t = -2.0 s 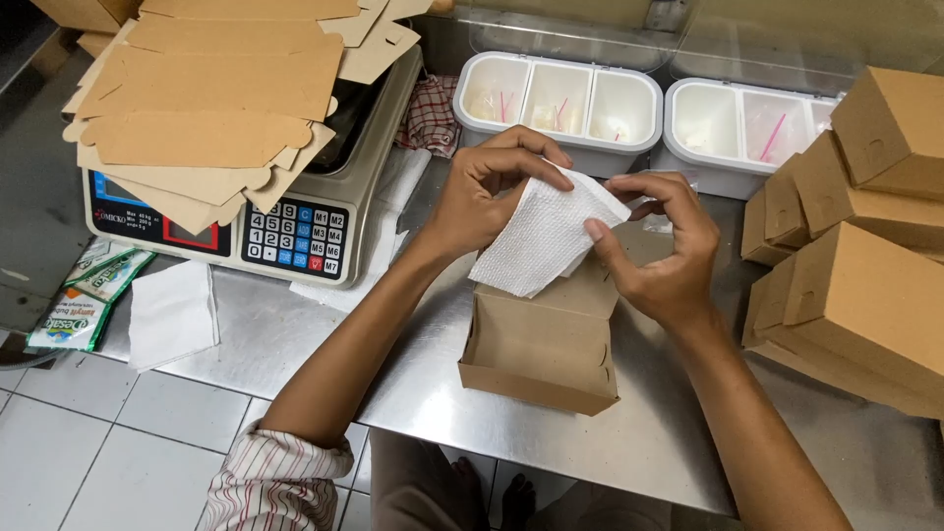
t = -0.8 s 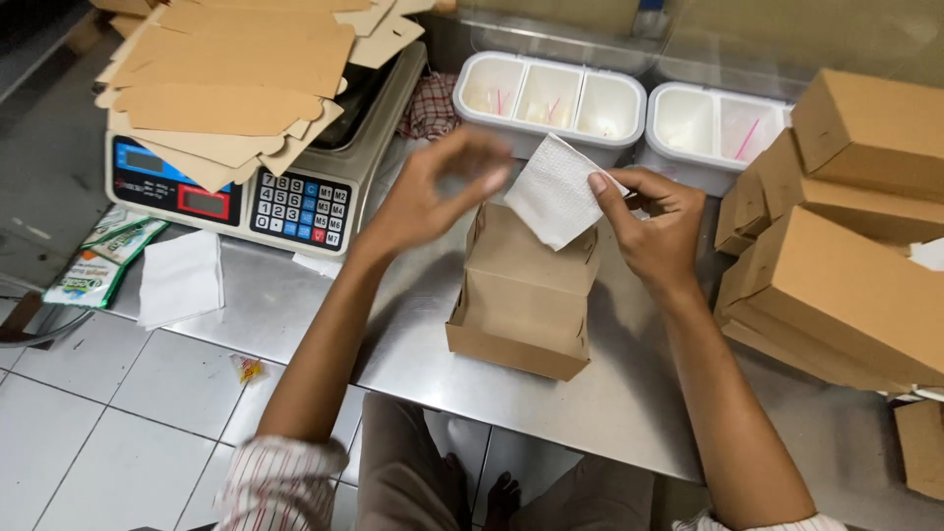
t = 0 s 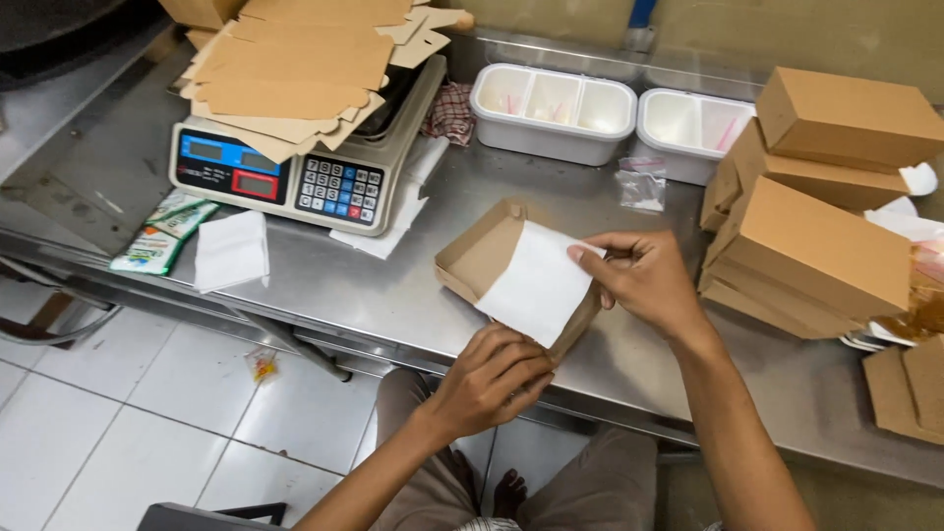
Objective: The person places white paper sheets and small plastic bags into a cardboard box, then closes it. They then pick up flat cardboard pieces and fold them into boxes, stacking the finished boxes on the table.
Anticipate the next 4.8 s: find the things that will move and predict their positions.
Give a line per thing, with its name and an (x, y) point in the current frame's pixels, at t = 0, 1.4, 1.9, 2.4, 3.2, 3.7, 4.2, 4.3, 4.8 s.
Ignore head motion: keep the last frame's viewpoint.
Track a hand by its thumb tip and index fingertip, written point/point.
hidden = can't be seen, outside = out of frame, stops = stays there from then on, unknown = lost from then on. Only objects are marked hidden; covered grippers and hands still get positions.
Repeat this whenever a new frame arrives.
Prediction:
white paper sheet: (537, 283) (549, 293) (537, 292) (538, 293) (541, 287) (545, 293) (543, 312) stops
white paper sheet: (392, 224) (392, 224) (392, 224) (392, 224) (392, 224) (392, 224) (392, 224) (392, 224) (402, 198)
left hand: (551, 376)/(558, 366) (559, 364)/(566, 370) (563, 364)/(566, 370) (561, 355)/(562, 361) (562, 351)/(566, 358) (556, 355)/(561, 358) (411, 279)/(401, 256) (405, 262)/(398, 238) (402, 227)/(396, 231)
right hand: (584, 259)/(578, 247) (577, 274)/(587, 264) (540, 310)/(543, 277) (556, 291)/(553, 281) (583, 303)/(580, 285) (567, 301)/(580, 285) (586, 319)/(587, 297) stops

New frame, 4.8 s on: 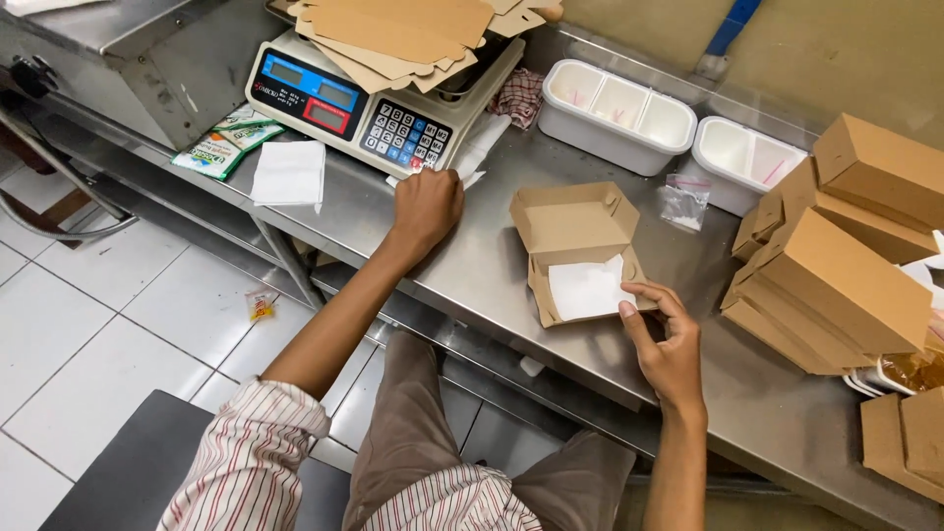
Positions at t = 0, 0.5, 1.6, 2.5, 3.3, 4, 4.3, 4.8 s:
open brown cardboard box: (578, 251) (579, 253) (610, 216) stops
white paper sheet: (588, 288) (588, 289) (621, 240) stops
white paper sheet: (469, 159) (463, 140) (593, 385) (478, 250) stops
white paper sheet: hidden (456, 186) (456, 186) (449, 184) (472, 228) (451, 262) (452, 266) (456, 274)
white paper sheet: hidden hidden hidden hidden (451, 172) (451, 172) (449, 177) (467, 187)
left hand: (456, 190)/(449, 193) (451, 126)/(450, 127) (589, 377)/(594, 343) (435, 220)/(425, 198) (434, 190)/(438, 190) (409, 187)/(406, 199) (426, 207)/(425, 197) (444, 200)/(455, 189)
right hand: (622, 305)/(624, 287) (622, 309)/(624, 294) (631, 373)/(640, 362) (511, 236)/(502, 218) (527, 221)/(513, 193) (457, 260)/(452, 250) (463, 252)/(458, 247) (483, 231)/(474, 232)

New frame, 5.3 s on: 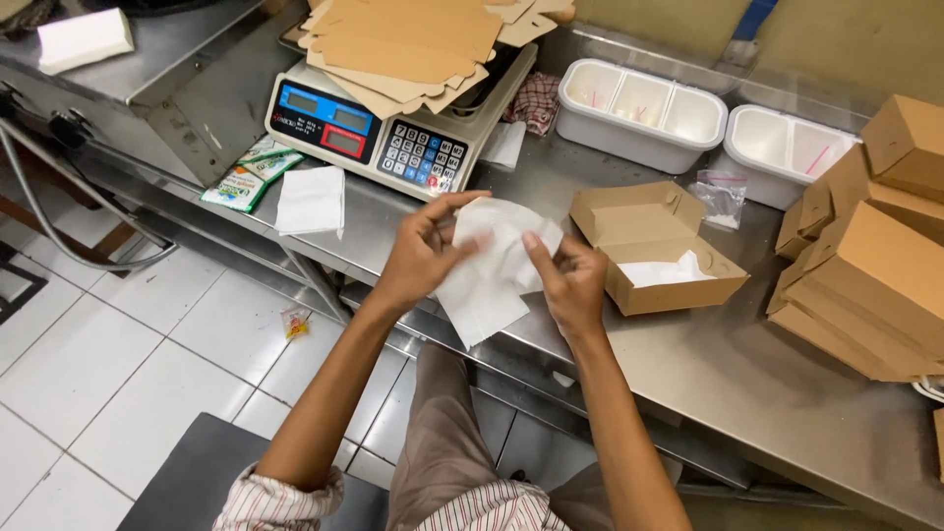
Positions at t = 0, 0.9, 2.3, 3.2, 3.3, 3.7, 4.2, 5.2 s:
open brown cardboard box: (652, 246) (652, 246) (726, 314) (715, 328) (714, 327) (708, 325) (719, 329) (746, 304)
white paper sheet: (662, 271) (662, 271) (670, 366) hidden hidden hidden hidden hidden
white paper sheet: (501, 248) (655, 305) (644, 299) (649, 357) (647, 361) (639, 364) (643, 354) (663, 322)
left hand: (491, 239)/(491, 197) (601, 249)/(610, 221) (593, 302)/(597, 319) (598, 297)/(598, 321) (599, 297)/(596, 322) (598, 298)/(597, 321) (598, 295)/(592, 317) (621, 298)/(615, 264)
right hand: (528, 239)/(525, 252) (685, 311)/(688, 295) (651, 348)/(632, 333) (636, 346)/(625, 339) (622, 363)/(616, 343) (655, 366)/(663, 340) (664, 369)/(661, 322) outside

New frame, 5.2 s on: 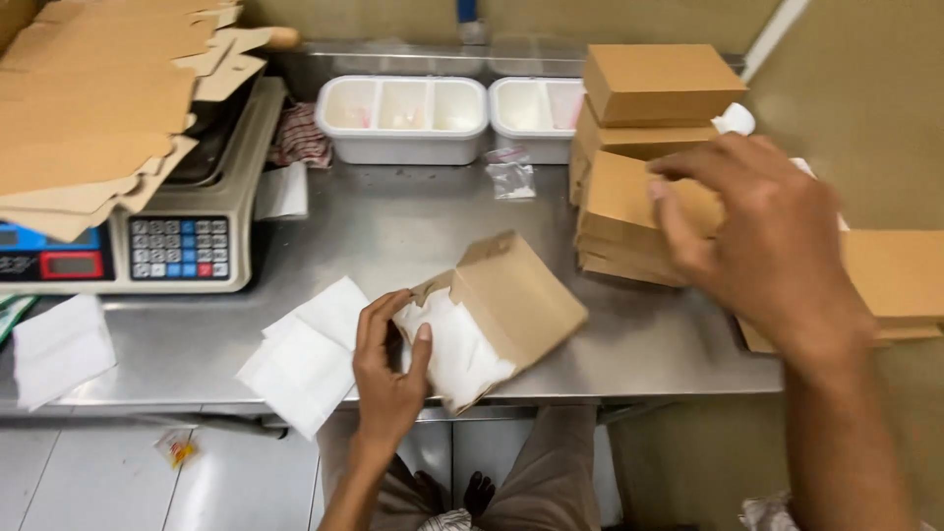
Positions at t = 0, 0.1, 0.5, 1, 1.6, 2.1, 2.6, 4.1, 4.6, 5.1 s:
open brown cardboard box: (487, 320) (475, 305) (483, 300) (473, 301) (479, 292) (480, 296) (479, 297) (447, 294) (469, 294) (477, 297)
white paper sheet: (454, 345) (451, 335) (489, 340) (471, 337) (458, 342) (460, 343) (466, 345) (459, 333) (471, 338) (488, 343)
small zip bag of white powder: (510, 174) (510, 174) (510, 174) (488, 161) (491, 297) (502, 320) (444, 340) (425, 329) (433, 328) (440, 330)
small zip bag of yellowish pieces: hidden hidden hidden hidden hidden hidden hidden hidden (394, 118) (457, 310)
left hand: (422, 327)/(407, 293) (417, 332)/(396, 292) (456, 363)/(440, 347) (445, 359)/(424, 355) (448, 361)/(422, 339) (453, 364)/(428, 339) (452, 368)/(424, 337) (438, 360)/(423, 339) (446, 359)/(428, 339) (454, 356)/(430, 335)
right hand: (666, 189)/(660, 170) (582, 179)/(578, 166) (487, 130)/(493, 115) (499, 176)/(508, 155) (501, 324)/(505, 318) (506, 345)/(498, 337) (465, 342)/(462, 332) (415, 117)/(424, 114) (384, 76)/(395, 96) (477, 285)/(470, 274)

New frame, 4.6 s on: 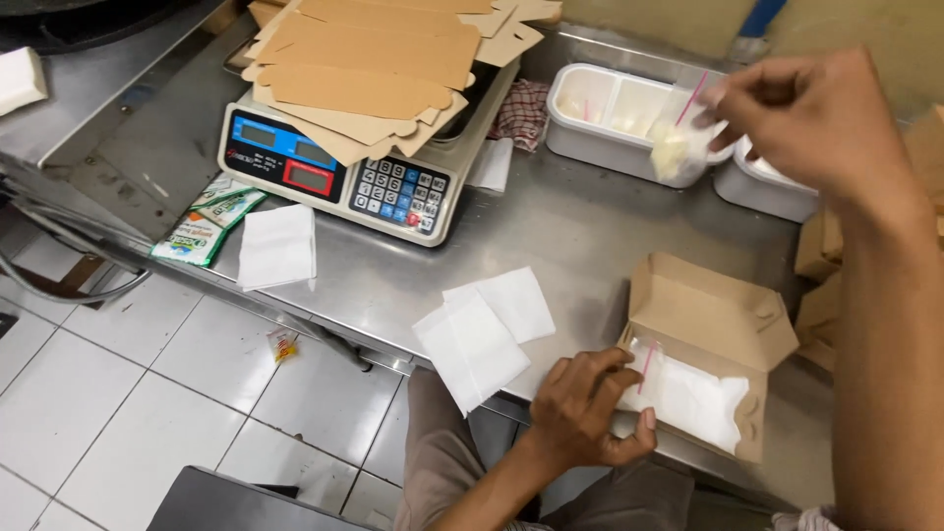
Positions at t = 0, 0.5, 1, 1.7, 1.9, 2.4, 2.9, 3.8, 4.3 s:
open brown cardboard box: (702, 351) (699, 353) (713, 354) (718, 358) (719, 362) (719, 361) (712, 355) (703, 339) (701, 341)
white paper sheet: (690, 398) (697, 407) (692, 400) (690, 400) (693, 402) (691, 398) (688, 396) (678, 379) (677, 377)
small zip bag of yellowish pieces: (681, 136) (700, 369) (721, 406) (730, 414) (727, 420) (738, 423) (738, 424) (723, 406) (720, 401)
left hand: (650, 408)/(634, 378) (646, 403)/(630, 372) (646, 402)/(633, 371) (644, 409)/(652, 354) (641, 406)/(648, 351) (648, 403)/(645, 353) (645, 396)/(640, 352) stops
right hand: (697, 89)/(695, 113) (740, 353)/(729, 336) (739, 394)/(724, 389) (735, 392)/(722, 403) (771, 438)/(743, 443) (707, 432)/(723, 434) (824, 165)/(818, 162) (825, 144)/(831, 131) (806, 123)/(816, 138)

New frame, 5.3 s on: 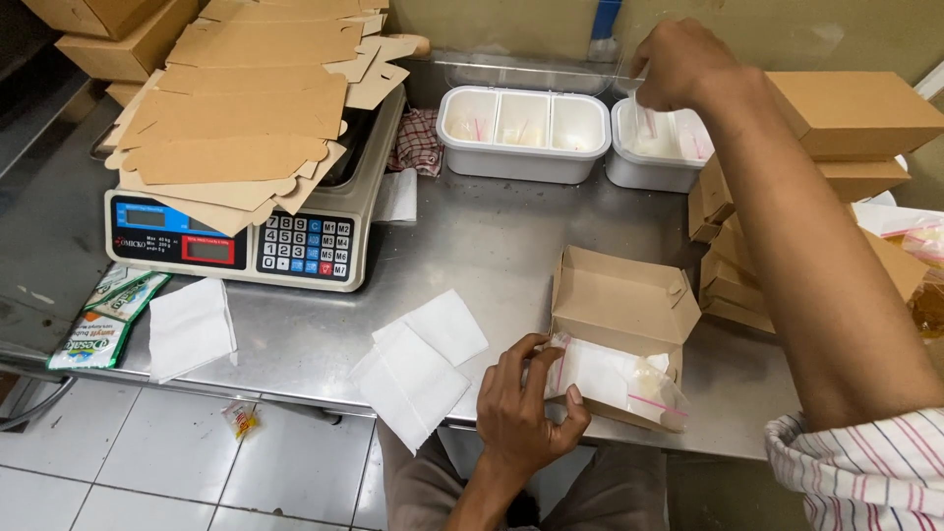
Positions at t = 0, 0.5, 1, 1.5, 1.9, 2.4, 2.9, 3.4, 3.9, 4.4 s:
open brown cardboard box: (619, 333) (621, 337) (627, 334) (623, 331) (624, 339) (599, 333) (583, 316) (615, 332) (621, 329) (632, 334)
white paper sheet: (605, 373) (610, 372) (600, 376) (606, 395) (614, 377) (599, 372) (585, 360) (604, 364) (598, 382) (600, 383)
small zip bag of yellowish pieces: (653, 392) (655, 389) (659, 402) (658, 397) (657, 393) (632, 383) (633, 379) (635, 375) (637, 399) (648, 437)
small zip bag of white powder: (645, 121) (590, 257) (614, 369) (561, 352) (565, 347) (558, 348) (551, 339) (563, 340) (561, 346) (577, 350)
small zip bag of yellowish pieces: hidden hidden hidden hidden hidden hidden hidden (520, 197) (597, 365) (627, 384)
left hand: (573, 386)/(560, 352) (575, 386)/(562, 351) (577, 392)/(562, 353) (572, 396)/(580, 360) (575, 393)/(569, 376) (566, 387)/(559, 369) (559, 375)/(554, 367) (566, 381)/(562, 364) (548, 380)/(549, 354) (562, 399)/(581, 385)
right hand: (665, 94)/(636, 79) (600, 234)/(600, 238) (607, 340)/(619, 361) (585, 359)/(559, 358) (593, 200)/(587, 193) (520, 134)/(533, 130) (522, 130)/(518, 126) (555, 184)/(547, 185) (649, 381)/(631, 373) (637, 393)/(635, 414)

